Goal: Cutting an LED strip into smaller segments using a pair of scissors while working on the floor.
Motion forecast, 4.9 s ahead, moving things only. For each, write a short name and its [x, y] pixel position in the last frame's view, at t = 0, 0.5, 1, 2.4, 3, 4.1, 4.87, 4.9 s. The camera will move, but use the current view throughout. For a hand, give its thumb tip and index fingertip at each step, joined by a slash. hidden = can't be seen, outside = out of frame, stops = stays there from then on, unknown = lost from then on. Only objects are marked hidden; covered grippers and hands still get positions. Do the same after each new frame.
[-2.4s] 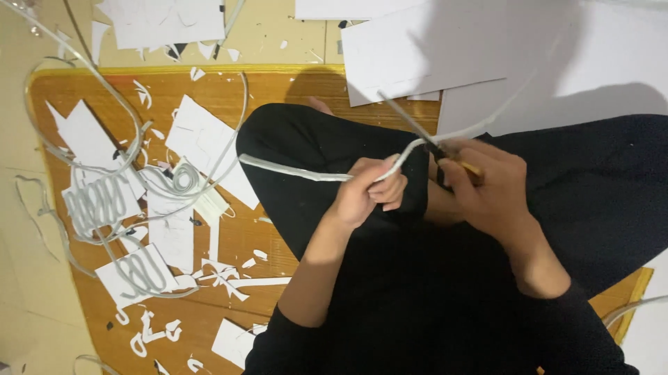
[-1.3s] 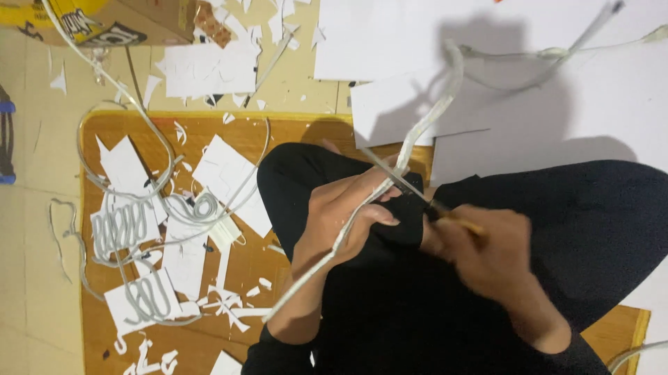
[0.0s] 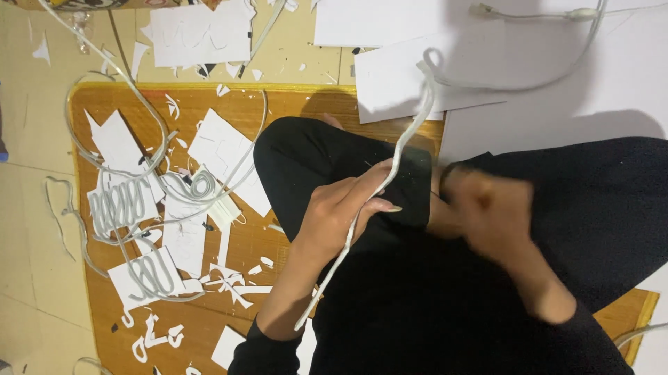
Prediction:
white LED strip with black end: [422, 115] [425, 124] [393, 140] [493, 138] [519, 208] [408, 179] [381, 186] [380, 187]
scissors with black and amber handles: [451, 182] [425, 197] [430, 182] outside outside [595, 166] [455, 206] [472, 195]
left hand: [393, 204]/[391, 170] [377, 210]/[374, 187] [349, 214]/[337, 197] [292, 203]/[304, 194] [421, 158]/[463, 161] [386, 167]/[389, 170] [371, 184]/[368, 161] [369, 184]/[367, 160]
right hand: [452, 188]/[465, 214] [446, 189]/[462, 227] [433, 190]/[450, 221] outside outside/[632, 149] [599, 190]/[541, 193] [468, 227]/[469, 245] [474, 219]/[474, 241]

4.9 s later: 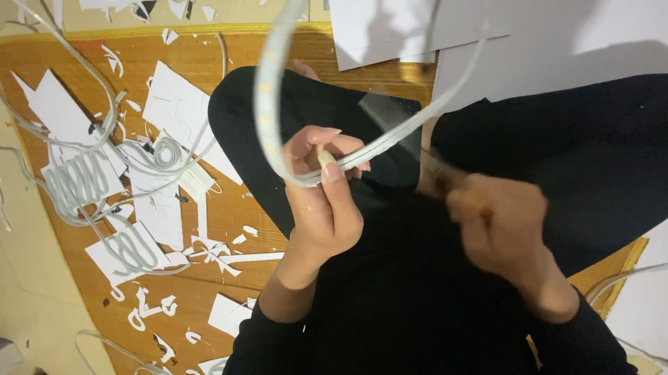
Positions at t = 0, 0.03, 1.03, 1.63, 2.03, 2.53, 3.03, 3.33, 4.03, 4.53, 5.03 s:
white LED strip with black end: [350, 161] [349, 163] [283, 157] [316, 184] [275, 166] [342, 120] [314, 116] [321, 117] [313, 117] [311, 115] [292, 114]
scissors with black and amber handles: [444, 172] [464, 158] [463, 115] [568, 26] [476, 64] [576, 86] [503, 145] [413, 147] [452, 131] [446, 124] [517, 98]
left hand: [337, 159]/[331, 130] [336, 159]/[330, 129] [253, 173]/[262, 155] [292, 187]/[292, 190] [223, 159]/[230, 150] [308, 96]/[382, 103] [340, 99]/[400, 92] [346, 92]/[407, 82] [335, 94]/[395, 64] [327, 90]/[388, 60] [296, 99]/[351, 77]
right hand: [458, 197]/[458, 217] [465, 188]/[464, 212] [463, 136]/[465, 178] [570, 64]/[534, 91] [479, 91]/[467, 109] [550, 131]/[521, 135] [482, 158]/[465, 150] [414, 159]/[426, 183] [444, 157]/[436, 178] [437, 146]/[432, 169] [512, 123]/[488, 145]

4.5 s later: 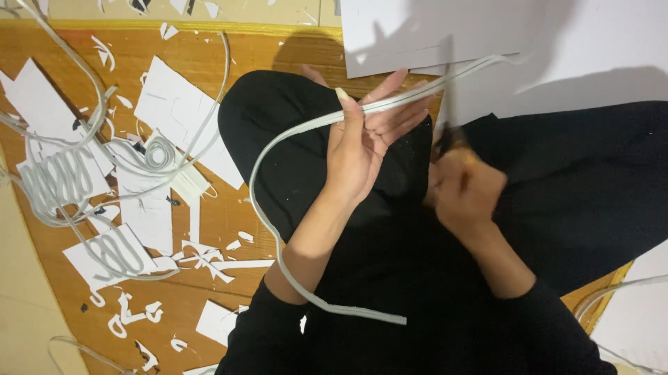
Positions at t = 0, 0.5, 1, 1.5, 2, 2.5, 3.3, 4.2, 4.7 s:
white LED strip with black end: [324, 121] [306, 119] [296, 151] [305, 123] outside outside outside outside outside
scissors with black and amber handles: [452, 135] [521, 115] outside outside outside outside hidden outside outside
left hand: [343, 98]/[402, 72] [311, 105]/[368, 86] [198, 135]/[260, 118] [368, 121]/[397, 108] outside outside outside outside outside
right hand: [444, 157]/[437, 178] [516, 137]/[493, 157] outside/[629, 173] outside/[618, 167] outside outside outside outside outside

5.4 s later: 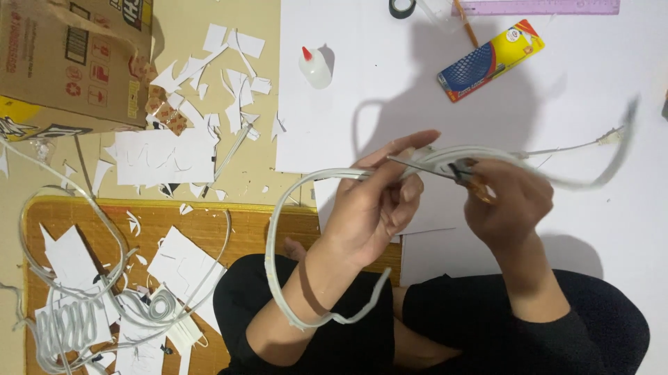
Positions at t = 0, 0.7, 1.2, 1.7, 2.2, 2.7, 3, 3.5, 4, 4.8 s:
white LED strip with black end: [350, 174] [347, 172] [351, 171] [412, 159] [416, 161] [411, 184] [425, 183] [444, 162] [474, 151] [482, 182]
scissors with black and amber handles: [459, 175] [466, 176] [512, 160] [642, 130] [656, 137] [653, 109] [639, 94] [647, 115] [655, 132] [640, 138]
left hand: [403, 159]/[433, 133] [398, 153]/[427, 127] [397, 148]/[427, 125] [397, 136]/[449, 146] [388, 146]/[411, 168] [412, 159]/[375, 211] [421, 160]/[388, 204] [399, 139]/[429, 132] [299, 111]/[394, 154] [371, 182]/[387, 168]
right hand: [466, 164]/[472, 168] [464, 170]/[464, 174] [504, 168]/[485, 156] [659, 154]/[603, 179] outside/[642, 170] [660, 139]/[617, 130] [643, 126]/[596, 139] [667, 119]/[651, 121] [665, 129]/[655, 117] [653, 126]/[650, 128]

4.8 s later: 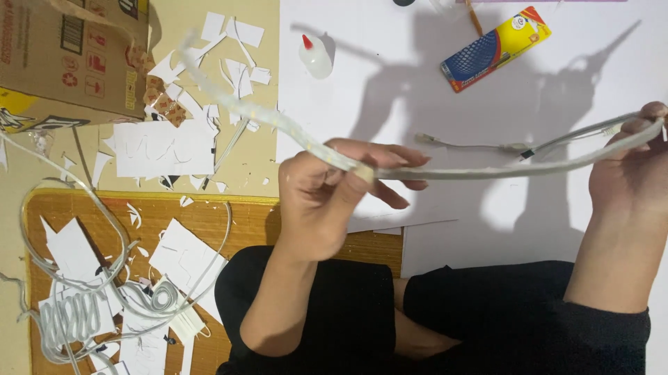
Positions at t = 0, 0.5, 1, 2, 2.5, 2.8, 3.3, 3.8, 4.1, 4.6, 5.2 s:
white LED strip with black end: [491, 173] [459, 166] [492, 212] [537, 195] [459, 129] [424, 92] [420, 89] [427, 102] [424, 104] [414, 111] [430, 128]
scissors with black and amber handles: [660, 125] [649, 130] [589, 140] [625, 126] [530, 165] [468, 156] [427, 184] [429, 198] [433, 198] [442, 193] [540, 125]
left hand: [376, 174]/[393, 160] [427, 196]/[423, 180] [470, 220]/[466, 205] [354, 156]/[401, 151] [373, 144]/[374, 99] [352, 147]/[352, 88] [368, 155]/[369, 99] [380, 159]/[381, 114] [388, 158]/[389, 118] [402, 160]/[403, 130] [391, 177]/[406, 142]
right hand: outside [659, 131]/[645, 120] [585, 178]/[532, 168] [630, 148]/[594, 176] [526, 186]/[504, 199] [462, 184]/[454, 214] [436, 203]/[434, 229] [454, 215]/[465, 250] [462, 213]/[468, 249] [472, 207]/[483, 244] [555, 144]/[528, 178]

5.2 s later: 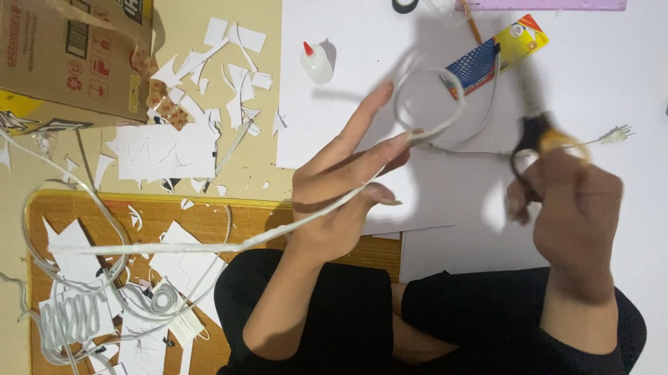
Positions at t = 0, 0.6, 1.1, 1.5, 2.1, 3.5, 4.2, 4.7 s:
white LED strip with black end: [428, 133] [531, 177] [524, 156] [487, 116] [468, 118] [440, 123] [418, 148] [464, 217]
scissors with black and amber handles: [538, 130] [647, 120] [617, 116] [439, 177] [416, 197] [437, 175] [537, 138] [601, 192]
left hand: [391, 180]/[404, 147] [387, 153]/[425, 172] [414, 170]/[422, 201] [390, 155]/[397, 177] [388, 147]/[398, 173] [383, 150]/[383, 178] [340, 166]/[326, 188] [375, 210]/[370, 210]
right hand: [553, 149]/[527, 183] [648, 152]/[617, 168] [616, 147]/[582, 143] [437, 203]/[453, 165] [405, 213]/[414, 216] [417, 202]/[430, 214] [505, 152]/[505, 146] [590, 201]/[571, 210]

